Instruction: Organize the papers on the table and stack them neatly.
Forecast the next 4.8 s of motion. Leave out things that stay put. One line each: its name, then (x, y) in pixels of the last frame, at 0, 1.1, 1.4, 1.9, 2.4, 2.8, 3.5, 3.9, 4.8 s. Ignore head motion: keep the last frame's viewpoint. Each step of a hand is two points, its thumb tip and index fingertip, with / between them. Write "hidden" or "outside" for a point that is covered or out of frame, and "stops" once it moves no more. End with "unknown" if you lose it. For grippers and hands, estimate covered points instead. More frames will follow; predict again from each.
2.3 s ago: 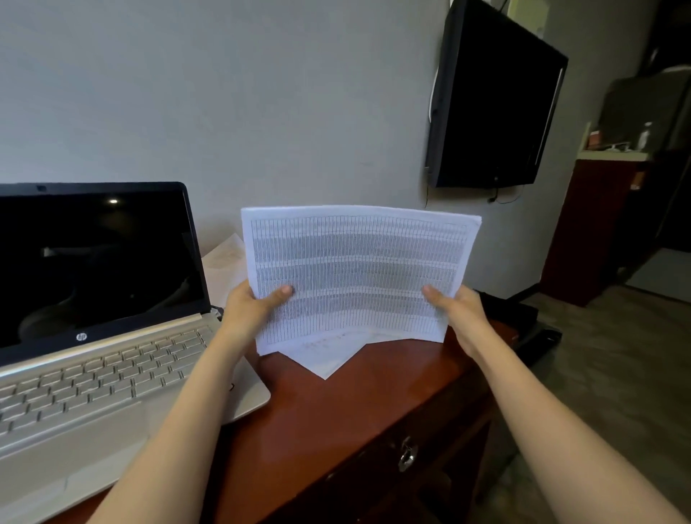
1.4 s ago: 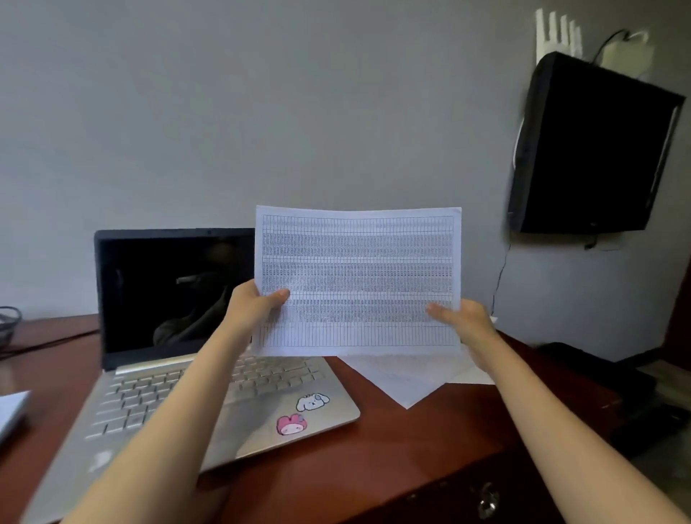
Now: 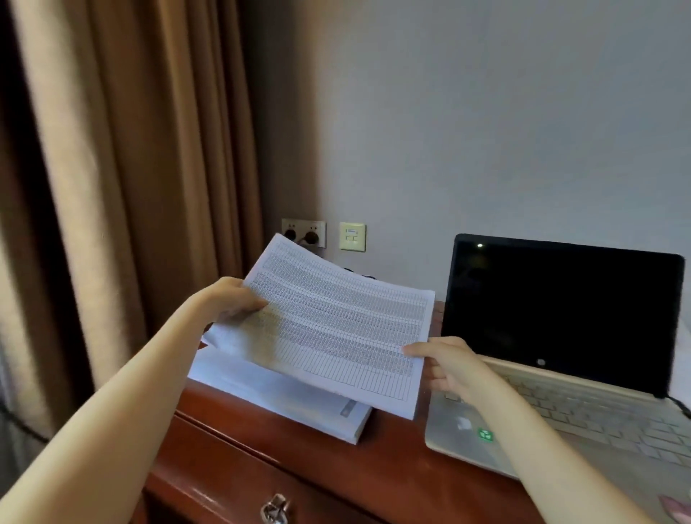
stack of papers with dense grid print: (329, 324) (298, 369) (308, 364) (308, 364) (308, 364) (308, 364) hidden hidden hidden
left hand: (267, 301)/(261, 300) (254, 319)/(255, 306) (331, 300)/(333, 281) (465, 332)/(474, 302) (639, 384)/(644, 356) outside outside outside outside
right hand: (400, 353)/(399, 348) (385, 364)/(388, 379) (414, 345)/(419, 352) (519, 363)/(527, 333) outside outside outside outside outside

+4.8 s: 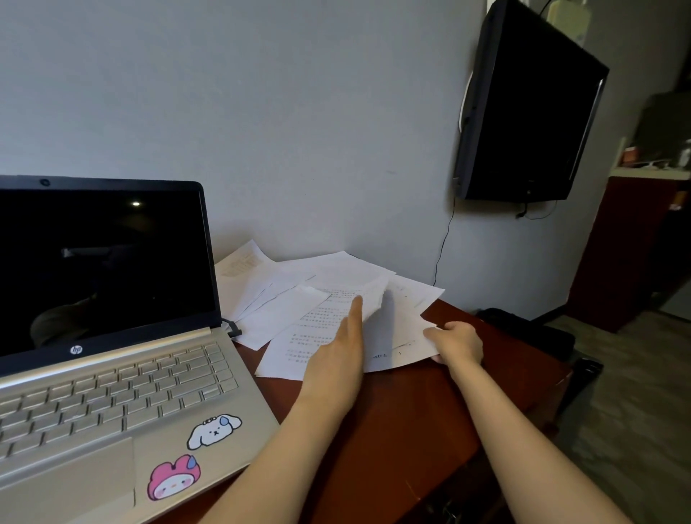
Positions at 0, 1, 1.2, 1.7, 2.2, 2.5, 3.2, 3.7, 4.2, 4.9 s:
stack of papers with paragraphs of text: (345, 330) (350, 330) (352, 331) (348, 335) (391, 328) (424, 299) (387, 275) (396, 309) (392, 297) (321, 280)
left hand: (341, 349)/(353, 288) (389, 367)/(387, 338) (391, 366)/(388, 337) (383, 368)/(385, 341) (387, 361)/(403, 327) (385, 314)/(365, 317) (285, 293)/(290, 271) (301, 276)/(293, 280) (299, 293)/(302, 290) (204, 280)/(208, 275)
right hand: (432, 327)/(441, 327) (436, 319)/(439, 335) (438, 328)/(445, 344) (431, 344)/(438, 356) (431, 353)/(436, 346) (441, 331)/(448, 321) (482, 315)/(480, 306) (485, 292)/(481, 283) (479, 315)/(473, 307) (421, 292)/(418, 286)

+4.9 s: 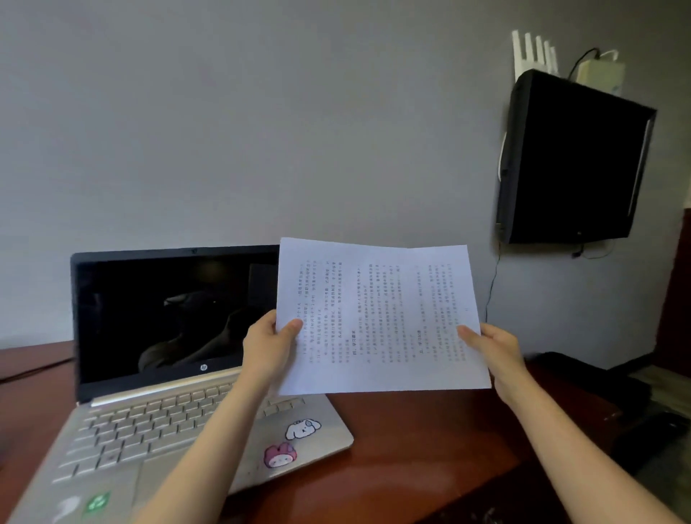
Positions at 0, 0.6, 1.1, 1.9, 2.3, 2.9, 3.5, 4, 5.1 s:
stack of papers with paragraphs of text: (378, 319) (219, 308) outside outside outside outside outside outside hidden
left hand: (295, 318)/(297, 314) (115, 295)/(115, 301) outside outside outside outside (53, 362)/(75, 321) (230, 338)/(237, 305) (368, 358)/(353, 353)
right hand: (459, 330)/(456, 325) (336, 305)/(332, 311) (183, 325)/(181, 330) outside outside outside (113, 371)/(127, 329) (263, 351)/(269, 319) (389, 353)/(388, 344)

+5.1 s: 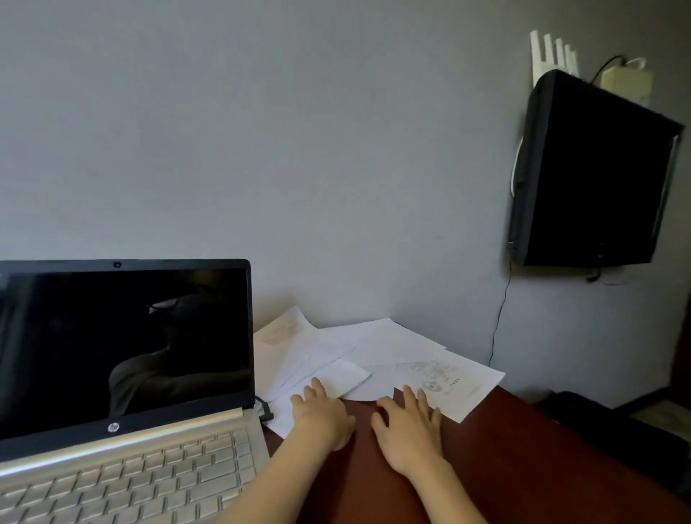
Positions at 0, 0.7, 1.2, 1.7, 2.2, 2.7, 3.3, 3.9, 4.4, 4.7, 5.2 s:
stack of papers with a narrow printed table: (329, 362) (330, 364) (346, 376) (357, 400) (369, 431) (368, 425) (379, 402) (395, 407) (384, 415) (379, 416) (365, 414)
left hand: (348, 413)/(330, 402) (344, 396)/(343, 396) (351, 408)/(363, 408) (364, 431)/(381, 452) (397, 479)/(400, 477) (359, 464)/(342, 444) (360, 453)/(333, 414) (316, 445)/(341, 423) (399, 425)/(404, 418) (396, 448)/(414, 405) (355, 442)/(373, 420)
right hand: (376, 407)/(376, 392) (392, 395)/(398, 373) (420, 406)/(438, 395) (436, 444)/(452, 464) (487, 450)/(472, 461) (448, 437)/(459, 440) (480, 425)/(470, 423) (519, 437)/(514, 438) (484, 439)/(484, 430) (455, 426)/(450, 420) (506, 420)/(556, 422)

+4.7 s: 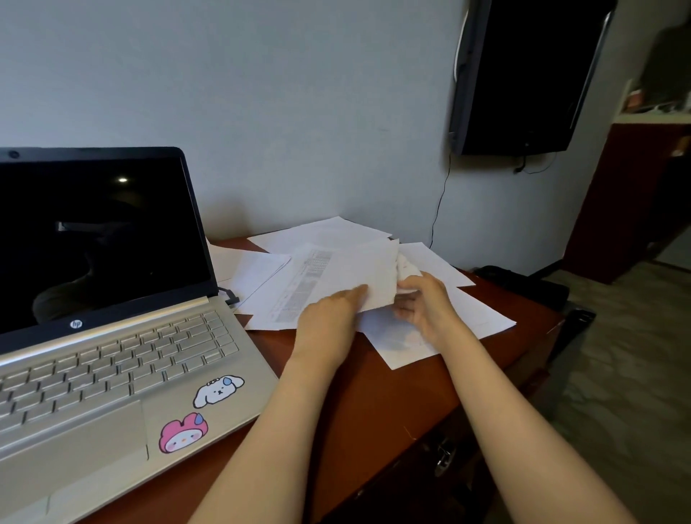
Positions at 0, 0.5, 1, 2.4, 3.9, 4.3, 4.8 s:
stack of papers with a narrow printed table: (335, 281) (322, 281) (322, 276) (361, 288) (374, 234) (395, 247) (386, 251)
left hand: (350, 302)/(364, 270) (316, 304)/(330, 288) (317, 301)/(332, 290) (367, 307)/(385, 291) (293, 239)/(285, 216) (320, 226)/(298, 209) (298, 204)/(289, 198)
right hand: (398, 282)/(394, 278) (439, 278)/(476, 274) (451, 274)/(472, 249) (410, 269)/(399, 270) (469, 267)/(476, 251) (466, 258)/(493, 242) (487, 226)/(487, 220)

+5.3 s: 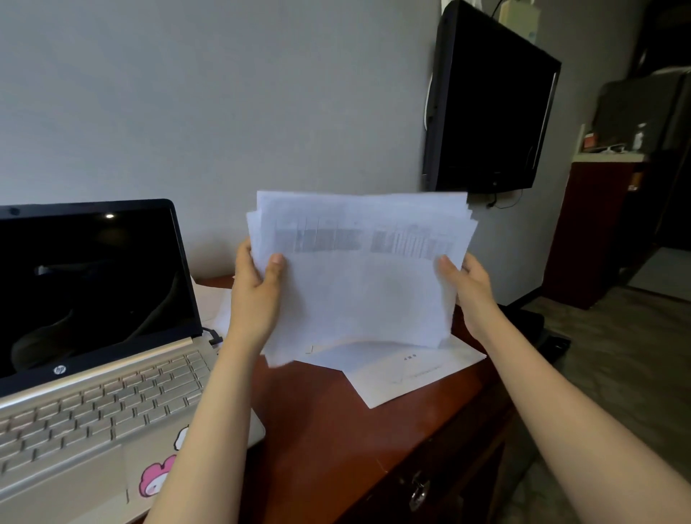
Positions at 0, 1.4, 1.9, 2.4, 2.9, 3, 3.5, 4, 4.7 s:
stack of papers with a narrow printed table: (360, 272) (353, 297) (355, 285) (337, 254) (347, 272) (343, 257) (342, 272) (347, 270) (269, 258)
left hand: (274, 249)/(267, 231) (284, 267)/(258, 262) (270, 295)/(260, 287) (278, 284)/(278, 268) (277, 245)/(289, 228) (273, 230)/(271, 212) (226, 169)/(228, 174) (232, 140)/(264, 172) (135, 156)/(136, 158)
right hand: (440, 258)/(443, 250) (433, 258)/(427, 254) (427, 279)/(423, 274) (398, 302)/(394, 294) (392, 276)/(388, 265) (398, 260)/(393, 248) (406, 217)/(406, 209) (416, 201)/(418, 197) (350, 249)/(352, 237)

